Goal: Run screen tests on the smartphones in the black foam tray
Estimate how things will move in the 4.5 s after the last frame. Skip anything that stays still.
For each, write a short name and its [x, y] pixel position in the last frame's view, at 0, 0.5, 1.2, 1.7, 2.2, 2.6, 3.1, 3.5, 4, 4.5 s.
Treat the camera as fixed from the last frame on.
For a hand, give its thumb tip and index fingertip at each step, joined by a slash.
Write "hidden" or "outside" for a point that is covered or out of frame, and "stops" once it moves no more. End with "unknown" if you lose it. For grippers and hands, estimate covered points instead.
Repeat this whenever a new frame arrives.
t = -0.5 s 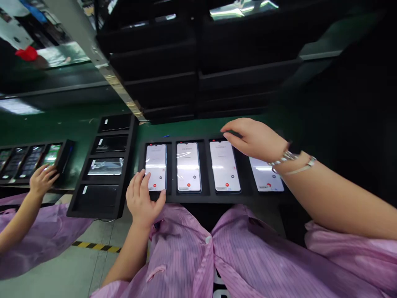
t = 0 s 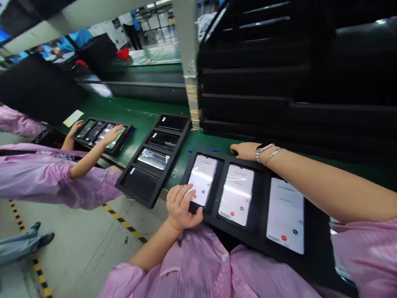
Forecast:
blue pen: [211, 150] [206, 154] [209, 147] outside hidden outside [284, 250] [276, 245] [229, 226] [216, 222]
blue pen cap: hidden [193, 155] [198, 144] [279, 278] [266, 262] [195, 183] [197, 186] [197, 188] [195, 194] [196, 198]
left hand: [200, 206]/[196, 192] [200, 209]/[196, 196] [201, 206]/[194, 200] [281, 289]/[271, 260] [282, 279]/[261, 261] [205, 187]/[200, 184] [204, 192]/[201, 187] [205, 195]/[201, 189] [196, 199]/[198, 194] [196, 203]/[199, 199]
right hand: [232, 159]/[233, 154] [217, 156]/[221, 155] [220, 146]/[222, 145] outside outside outside [258, 230]/[266, 238] [256, 228]/[264, 237] [218, 216]/[223, 221] [210, 212]/[215, 217]

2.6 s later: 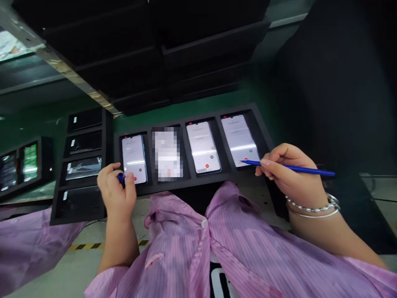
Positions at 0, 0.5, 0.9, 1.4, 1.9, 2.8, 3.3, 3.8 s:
blue pen: [287, 168] [191, 186] [187, 185] [152, 195] [147, 197] [196, 196] [238, 202] [175, 104]
blue pen cap: [121, 177] [131, 177] [132, 179] [129, 184] [132, 187] [168, 193] [164, 147] [160, 112]
left hand: [134, 174]/[128, 175] [139, 179]/[132, 177] [140, 181]/[132, 178] [125, 191]/[129, 185] [126, 194]/[132, 188] [167, 199]/[170, 192] [217, 214]/[213, 202] [158, 115]/[166, 109]
right hand: [254, 162]/[266, 166] [184, 182]/[191, 184] [184, 182]/[191, 184] [150, 193]/[157, 193] [147, 193]/[153, 194] [181, 194]/[193, 198] [214, 190]/[196, 188] [205, 165]/[203, 138]

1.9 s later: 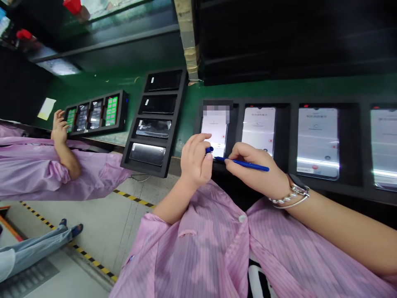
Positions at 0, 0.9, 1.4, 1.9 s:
blue pen: [242, 164] [349, 183] outside [305, 58]
blue pen cap: [209, 150] [266, 169] [269, 114] [272, 68]
left hand: [211, 154]/[213, 151] [274, 175]/[271, 169] outside/[389, 202] [288, 64]/[299, 59]
right hand: [227, 162]/[234, 165] [330, 173]/[332, 185] outside/[385, 173] [370, 148]/[370, 110]

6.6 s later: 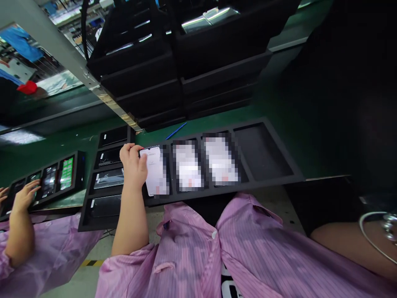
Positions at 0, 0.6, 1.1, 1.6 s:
smartphone: [155, 171] [145, 170] [136, 170] [160, 174]

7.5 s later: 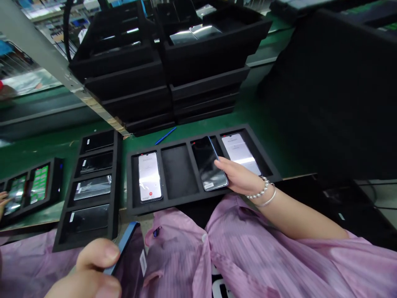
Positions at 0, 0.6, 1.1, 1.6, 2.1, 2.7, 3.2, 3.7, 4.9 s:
smartphone: hidden hidden [161, 170] [179, 173] stops
right hand: [212, 158]/[203, 163] [249, 172]/[246, 156] [260, 180]/[251, 172] [224, 196]/[217, 187] [221, 197]/[216, 185] [218, 200]/[209, 189] [252, 190]/[241, 176] [239, 182]/[233, 165] [210, 169]/[213, 153]

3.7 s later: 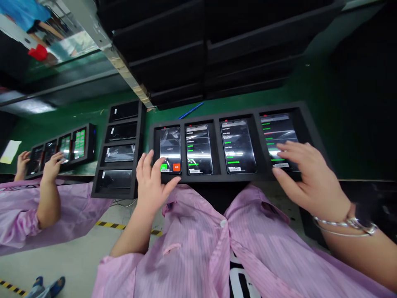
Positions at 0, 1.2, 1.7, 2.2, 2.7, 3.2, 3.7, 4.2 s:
left hand: [181, 175]/[169, 156] [202, 154]/[193, 134] [199, 166]/[191, 155] [207, 180]/[203, 165] stops
right hand: [270, 167]/[269, 146] [236, 148]/[243, 131] [233, 171]/[235, 155] [228, 178]/[232, 163] stops

